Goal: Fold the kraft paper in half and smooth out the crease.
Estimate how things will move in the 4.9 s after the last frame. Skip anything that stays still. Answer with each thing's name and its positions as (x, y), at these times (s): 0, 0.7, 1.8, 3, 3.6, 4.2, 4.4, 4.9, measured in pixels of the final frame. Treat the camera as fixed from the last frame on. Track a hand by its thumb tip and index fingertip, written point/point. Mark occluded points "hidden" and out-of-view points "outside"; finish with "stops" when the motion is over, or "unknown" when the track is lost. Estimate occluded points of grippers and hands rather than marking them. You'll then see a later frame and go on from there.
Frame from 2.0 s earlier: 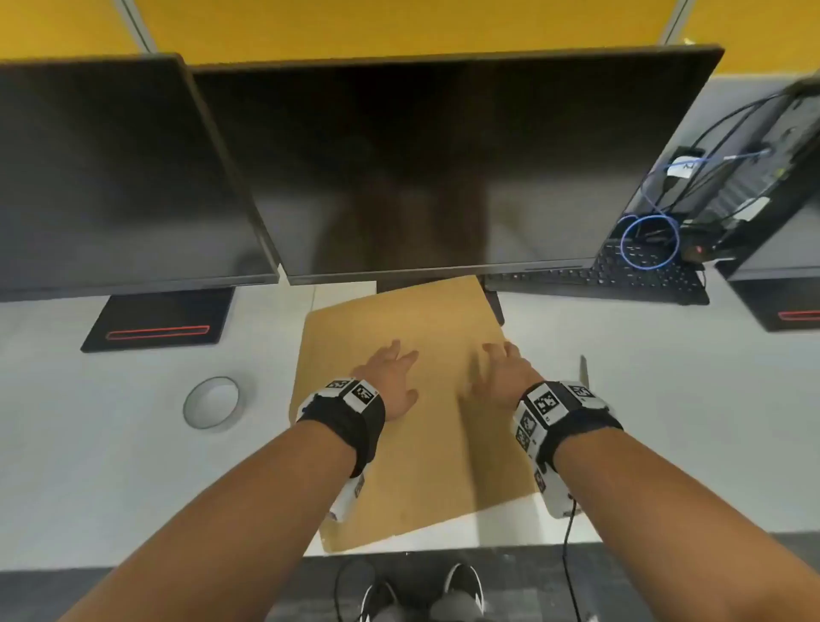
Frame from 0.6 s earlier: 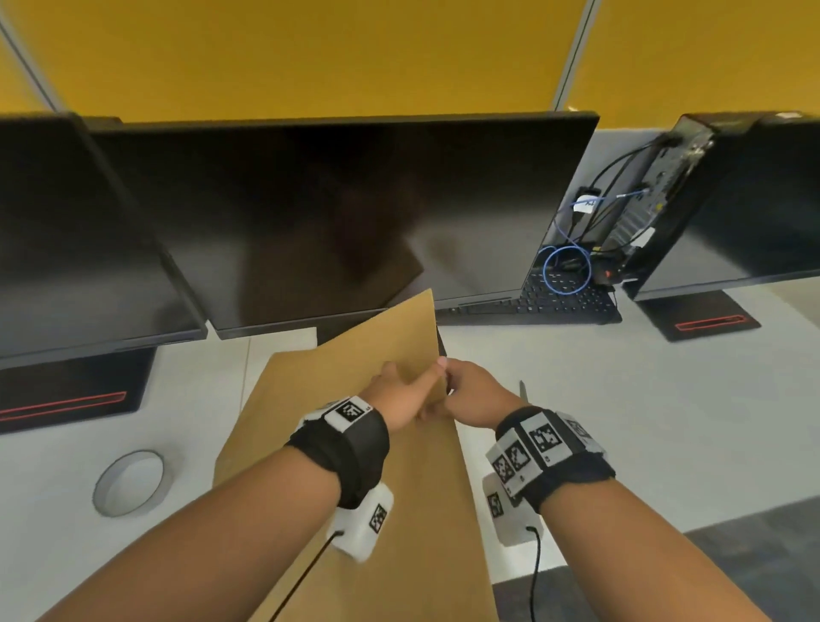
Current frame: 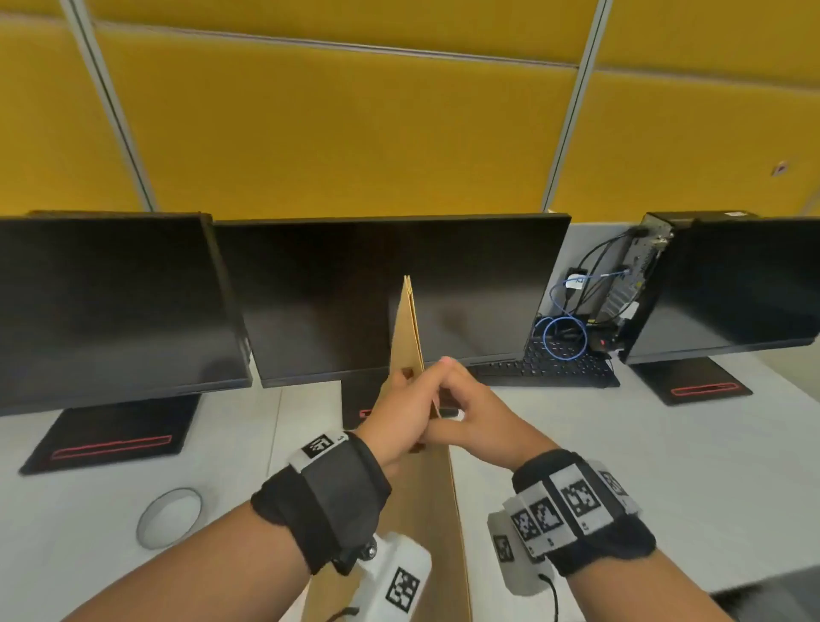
brown kraft paper: (413, 475) (428, 380) (392, 323) (390, 452) (392, 510) (394, 532) (398, 530) (390, 532)
left hand: (447, 353)/(438, 377) (378, 290)/(385, 277) (267, 347)/(208, 324) (291, 463)/(269, 464) (286, 505)/(261, 511) (306, 536)/(337, 483) (297, 508)/(303, 467) (188, 549)/(178, 490)
right hand: (411, 429)/(407, 393) (458, 284)/(485, 249) (504, 227)/(498, 219) (382, 376)/(368, 374) (379, 468)/(353, 458) (372, 505)/(353, 490) (366, 500)/(352, 490) (362, 489)/(350, 486)

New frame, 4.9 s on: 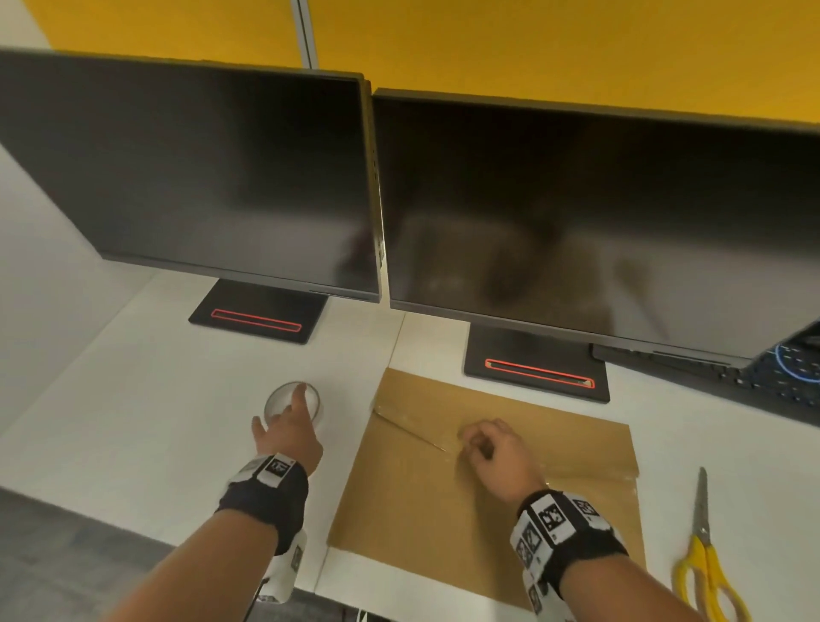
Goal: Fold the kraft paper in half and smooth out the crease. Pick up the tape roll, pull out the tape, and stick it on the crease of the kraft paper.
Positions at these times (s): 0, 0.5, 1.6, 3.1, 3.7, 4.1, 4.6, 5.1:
clear tape roll: (293, 405) (422, 387) (484, 379) (517, 379) (523, 392) (518, 387) (523, 399) (519, 396)
left hand: (302, 441)/(300, 383) (429, 407)/(426, 350) (469, 363)/(482, 344) (493, 352)/(515, 350) (509, 363)/(534, 357) (502, 364)/(527, 353) (498, 377)/(528, 369) (503, 371)/(524, 376)
right hand: (472, 449)/(459, 440) (471, 418)/(470, 387) (522, 386)/(515, 390) (532, 391)/(510, 387) (533, 393)/(511, 394) (537, 390)/(519, 398) (541, 401)/(514, 398) (542, 407)/(514, 401)

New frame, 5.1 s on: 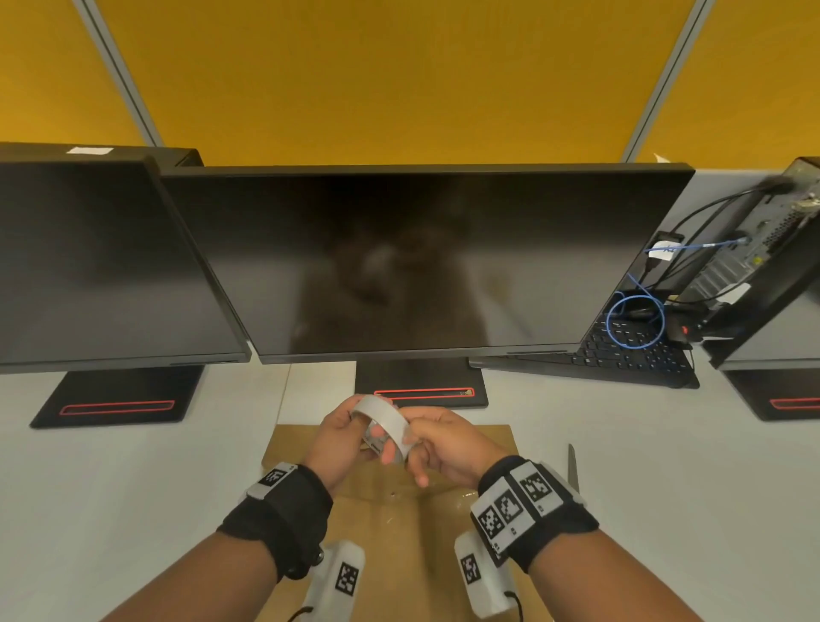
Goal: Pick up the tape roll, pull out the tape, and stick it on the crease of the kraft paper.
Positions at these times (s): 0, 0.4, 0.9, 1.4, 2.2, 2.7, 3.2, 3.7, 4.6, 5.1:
clear tape roll: (382, 427) (378, 418) (390, 425) (382, 414) (392, 428) (388, 428) (394, 436) (395, 436) (395, 447) (392, 435)
left hand: (370, 406)/(391, 405) (375, 404)/(386, 437) (383, 408)/(400, 375) (364, 392)/(389, 385) (373, 418)/(378, 431) (364, 420)/(374, 435) (407, 409)/(389, 428) (407, 414)/(383, 435) (397, 415)/(379, 437) (397, 405)/(371, 428)
right hand: (400, 434)/(371, 435) (398, 430)/(378, 440) (401, 430)/(385, 447) (404, 433)/(381, 436) (407, 422)/(407, 442) (415, 428)/(407, 442) (408, 432)/(398, 449) (411, 439)/(401, 454) (412, 444)/(404, 463) (404, 436)/(400, 452)

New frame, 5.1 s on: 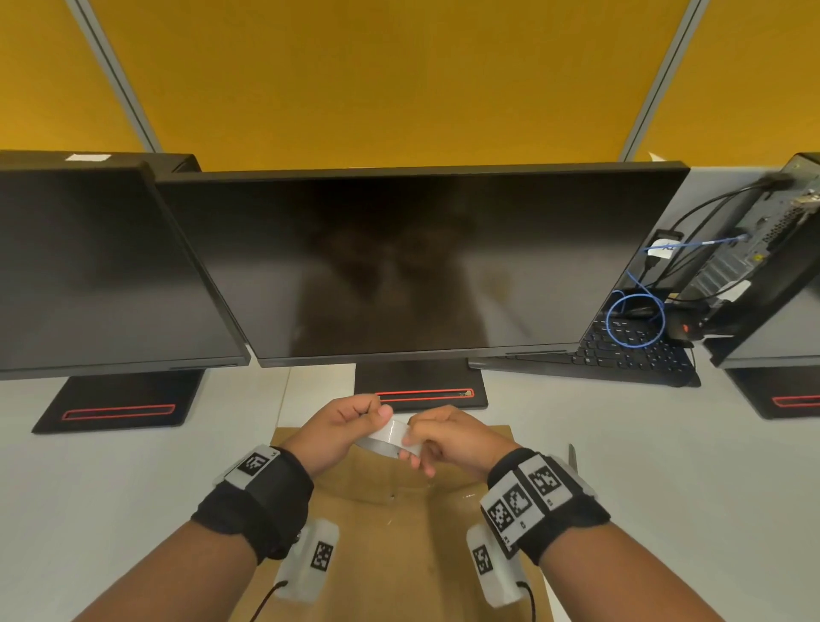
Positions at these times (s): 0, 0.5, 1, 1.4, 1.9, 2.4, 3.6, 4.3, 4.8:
clear tape roll: (389, 437) (375, 430) (375, 444) (406, 420) (402, 422) (401, 428) (396, 430) (382, 456) (372, 505)
left hand: (394, 407)/(369, 430) (376, 383)/(382, 410) (376, 378)/(383, 417) (420, 442)/(412, 443) (414, 425)/(413, 437) (412, 435)/(404, 456) (412, 426)/(397, 438) (409, 451)/(402, 451) (417, 478)/(397, 500)
right hand: (401, 439)/(398, 454) (403, 418)/(389, 391) (389, 411)/(390, 418) (430, 385)/(423, 394) (444, 383)/(433, 393) (434, 400)/(438, 405) (472, 391)/(474, 401) (518, 419)/(522, 426) (531, 443)/(533, 451)

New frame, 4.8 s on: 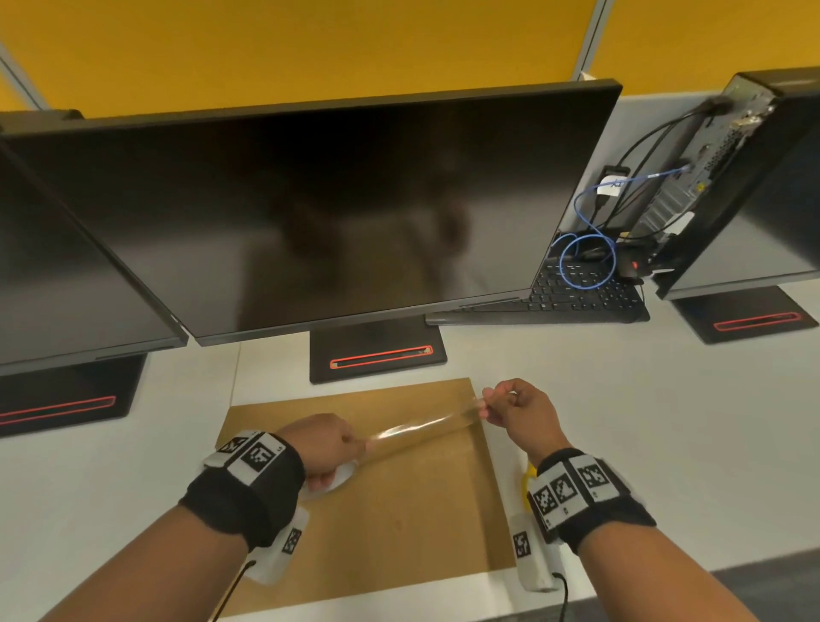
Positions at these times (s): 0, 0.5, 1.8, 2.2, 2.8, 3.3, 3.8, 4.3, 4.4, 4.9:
clear tape roll: (329, 471) (335, 475) hidden hidden hidden (290, 502) (285, 472) (315, 431) (316, 432) (359, 401)
left hand: (373, 438)/(356, 462) (365, 441)/(365, 461) (374, 443)/(364, 450) (367, 449)/(363, 451) (377, 440)/(354, 462) (319, 472)/(293, 488) (312, 449)/(282, 474) (325, 453)/(327, 438) (327, 456)/(329, 444) (372, 436)/(367, 429)
right hand: (486, 391)/(489, 399) (479, 407)/(489, 416) (480, 420)/(486, 423) (492, 401)/(489, 403) (388, 448)/(389, 455) (367, 459)/(390, 450) (358, 463)/(389, 442) (425, 441)/(423, 438) (428, 439)/(434, 439) (378, 399)/(370, 418)

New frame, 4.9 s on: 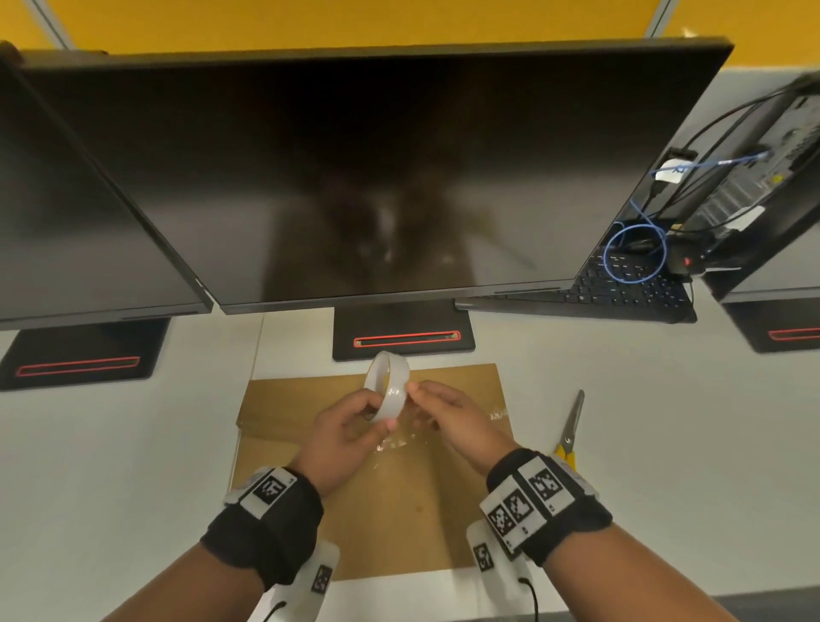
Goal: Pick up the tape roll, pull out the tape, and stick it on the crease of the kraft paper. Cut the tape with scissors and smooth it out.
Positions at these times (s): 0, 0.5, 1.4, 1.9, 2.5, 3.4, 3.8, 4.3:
clear tape roll: (387, 386) (391, 365) (371, 362) (374, 362) (373, 362) (380, 370) (361, 348) (360, 355)
left hand: (399, 423)/(394, 415) (396, 385)/(366, 340) (399, 405)/(374, 315) (353, 325)/(380, 318) (361, 318)/(381, 335) (360, 343)/(385, 317) (338, 325)/(356, 317) (337, 327)/(360, 312)
right hand: (407, 385)/(396, 404) (406, 369)/(379, 350) (380, 379)/(345, 347) (378, 375)/(343, 365) (377, 375)/(344, 366) (381, 357)/(374, 379) (374, 361)/(350, 379) (380, 366)/(349, 384)

